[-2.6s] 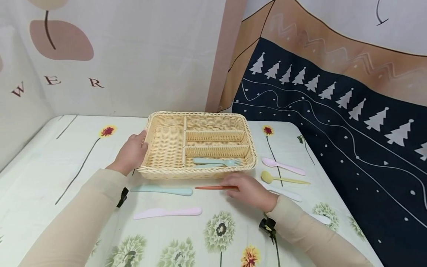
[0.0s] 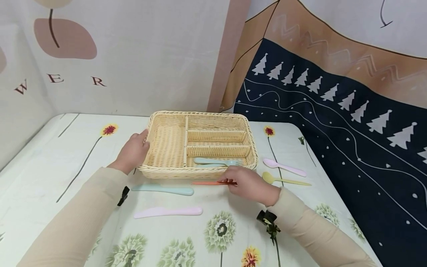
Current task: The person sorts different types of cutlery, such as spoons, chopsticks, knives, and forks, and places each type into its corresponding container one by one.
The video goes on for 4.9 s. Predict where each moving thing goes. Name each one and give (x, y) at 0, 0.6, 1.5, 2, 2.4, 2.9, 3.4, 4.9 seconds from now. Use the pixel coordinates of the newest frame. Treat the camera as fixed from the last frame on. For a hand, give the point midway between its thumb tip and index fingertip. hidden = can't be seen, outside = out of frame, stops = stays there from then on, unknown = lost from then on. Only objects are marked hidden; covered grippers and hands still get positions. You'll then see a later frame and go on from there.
orange fork: (218, 183) (221, 163) (218, 152) (216, 154) (215, 157) (214, 161) stops
right hand: (218, 184) (221, 164) (217, 154) (214, 154) (211, 157) (210, 159) (209, 158) (242, 156)

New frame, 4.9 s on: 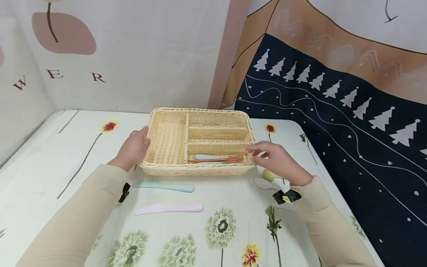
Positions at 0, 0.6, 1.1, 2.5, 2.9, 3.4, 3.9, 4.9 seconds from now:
white spoon: (274, 187) (274, 187) (274, 187) (275, 186) (276, 186) (278, 176) (282, 166) (276, 139)
right hand: (243, 154) (264, 163) (269, 172) (271, 190) (271, 190) (273, 179) (279, 169) (270, 140)

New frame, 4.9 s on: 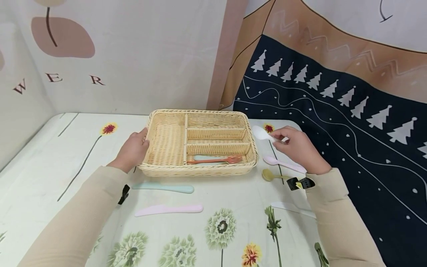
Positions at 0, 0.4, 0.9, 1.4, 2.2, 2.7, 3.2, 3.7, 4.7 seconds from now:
white spoon: (270, 137) (259, 129) (244, 124) (231, 120) (219, 115) (215, 117) (213, 122) (214, 123) hidden
right hand: (268, 140) (258, 131) (242, 125) (230, 121) (218, 117) (214, 118) (210, 123) stops

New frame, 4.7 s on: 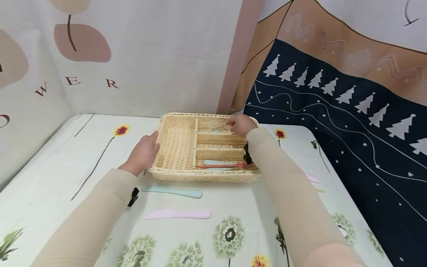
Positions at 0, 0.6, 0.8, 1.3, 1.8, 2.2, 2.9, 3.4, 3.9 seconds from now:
yellow spoon: (320, 191) (320, 191) (320, 191) (320, 191) (320, 191) (320, 191) (320, 191) (320, 191) (290, 184)
right hand: (223, 127) (231, 121) (239, 121) (255, 129) (266, 142) (271, 154) (277, 171) (278, 180) (279, 184)

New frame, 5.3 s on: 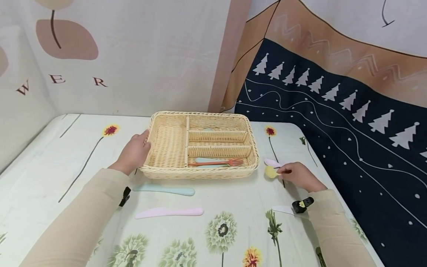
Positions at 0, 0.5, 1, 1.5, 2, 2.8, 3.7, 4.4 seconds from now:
yellow spoon: (282, 174) (284, 159) (281, 145) (272, 134) (259, 128) (243, 119) (222, 115) (216, 117)
right hand: (273, 176) (276, 161) (272, 147) (263, 137) (252, 128) (234, 121) (214, 116) (207, 118)

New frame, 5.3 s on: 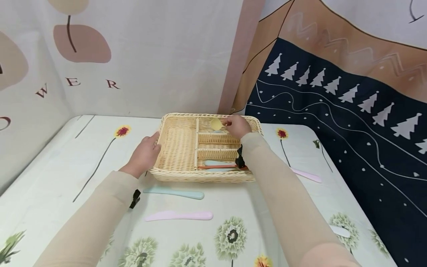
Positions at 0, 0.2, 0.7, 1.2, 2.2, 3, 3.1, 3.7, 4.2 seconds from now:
yellow spoon: (226, 125) (226, 125) (226, 128) (223, 131) (214, 131) stops
right hand: (218, 126) (218, 126) (218, 128) (220, 127) (242, 120) (262, 129) (264, 131) (276, 143) (285, 154)

